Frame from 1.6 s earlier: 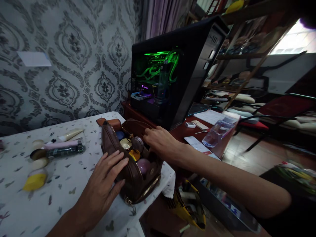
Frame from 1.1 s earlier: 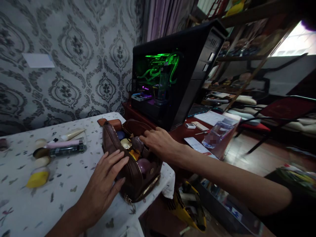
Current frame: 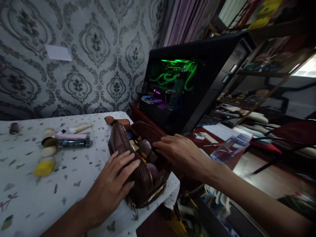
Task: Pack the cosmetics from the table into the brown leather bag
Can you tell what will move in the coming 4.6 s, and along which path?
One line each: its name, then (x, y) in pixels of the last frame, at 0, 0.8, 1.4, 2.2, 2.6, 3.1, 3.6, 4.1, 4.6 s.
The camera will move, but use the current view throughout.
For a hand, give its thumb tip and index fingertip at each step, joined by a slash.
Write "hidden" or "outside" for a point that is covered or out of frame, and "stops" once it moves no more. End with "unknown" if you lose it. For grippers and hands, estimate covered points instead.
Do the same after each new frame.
small pale bottle with yellow cap: (44, 168) (44, 168) (44, 168) (37, 166) (33, 165) (40, 165) (45, 166) (55, 166) (61, 169)
right hand: (160, 149)/(154, 149) (148, 157)/(146, 158) (85, 209)/(69, 219) (64, 174)/(58, 173) (64, 172)/(59, 174) (63, 173)/(59, 173) (65, 174)/(57, 174) (64, 175)/(58, 170) (62, 174)/(64, 169)

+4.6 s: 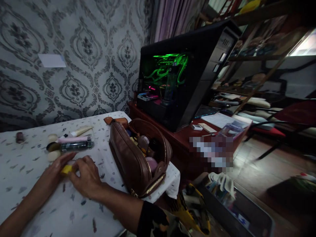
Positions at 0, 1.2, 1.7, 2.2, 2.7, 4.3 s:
small pale bottle with yellow cap: (67, 169) (76, 167) (79, 162) (79, 163) (79, 169) (78, 171)
left hand: (63, 158)/(73, 154) (70, 161)/(77, 155) (70, 160)/(79, 155) (71, 162)/(81, 155) (78, 167)/(85, 164) (74, 167)/(79, 162)
right hand: (69, 174)/(70, 169) (70, 173)/(73, 160) (77, 170)/(75, 155) (74, 166)/(79, 159) (81, 159)/(80, 158) (81, 156)/(77, 165)

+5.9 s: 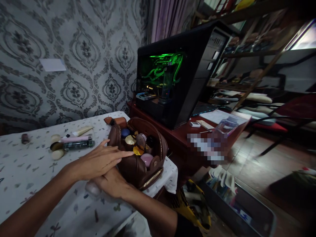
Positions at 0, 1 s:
left hand: (119, 158)/(132, 154) (128, 168)/(141, 160)

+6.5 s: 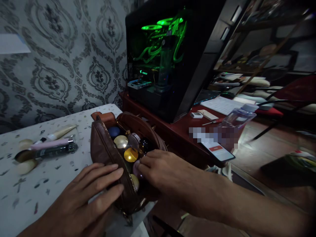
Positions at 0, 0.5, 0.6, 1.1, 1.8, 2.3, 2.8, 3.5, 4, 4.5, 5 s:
white tube with black cap: (39, 142) (39, 142) (39, 142) (39, 142) (39, 142) (39, 142) (39, 142) (39, 142) (31, 148) (26, 153) (28, 151)
left hand: (102, 197)/(124, 184) (109, 190)/(121, 172) (109, 191)/(122, 172) (109, 191)/(116, 166) (63, 157)/(54, 143) (60, 157)/(54, 144) (37, 162)/(24, 150) (24, 171)/(20, 162) (9, 161)/(19, 155) outside/(10, 165) (1, 154)/(22, 159)
right hand: (152, 185)/(144, 181) (160, 190)/(148, 187) (160, 192)/(144, 186) (142, 179)/(120, 172) (118, 183)/(86, 176) (46, 190)/(37, 179) (58, 170)/(53, 166) (54, 175)/(44, 176) (54, 176)/(44, 178) stops

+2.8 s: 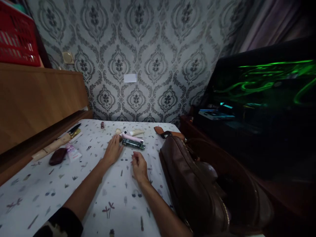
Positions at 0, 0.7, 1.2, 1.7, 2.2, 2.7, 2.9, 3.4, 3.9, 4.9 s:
white tube with black cap: (124, 133) (124, 133) (120, 135) (117, 136) (118, 135) (106, 141) (109, 140) (106, 142) (107, 149) hidden
left hand: (122, 145)/(120, 135) (119, 147)/(117, 141) (117, 138)/(118, 136) (108, 135)/(112, 140) (115, 132)/(116, 139) (102, 136)/(102, 138) (109, 141)/(109, 141) (101, 147)/(104, 140) (108, 149)/(105, 152) (138, 146)/(137, 139)
right hand: (134, 157)/(131, 153) (132, 160)/(128, 157) (132, 160)/(128, 157) stops

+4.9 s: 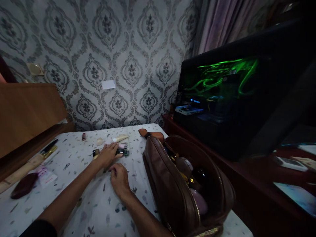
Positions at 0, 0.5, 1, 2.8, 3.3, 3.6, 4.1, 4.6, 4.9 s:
white tube with black cap: hidden hidden (82, 175) (99, 180) (101, 175) (105, 171) (176, 168) hidden hidden
dark green clear bottle: (119, 152) (117, 157) stops
pale pink tube: (120, 146) (118, 149) (112, 151) stops
left hand: (121, 153)/(120, 146) (116, 152)/(116, 154) (89, 156)/(87, 151) unknown
right hand: (113, 172)/(108, 170) (114, 170)/(109, 169) (114, 169)/(108, 169) (102, 175)/(101, 178) (105, 168)/(105, 173) (110, 162)/(107, 161) (192, 144)/(181, 151) (200, 163)/(203, 167) (192, 171)/(196, 170)

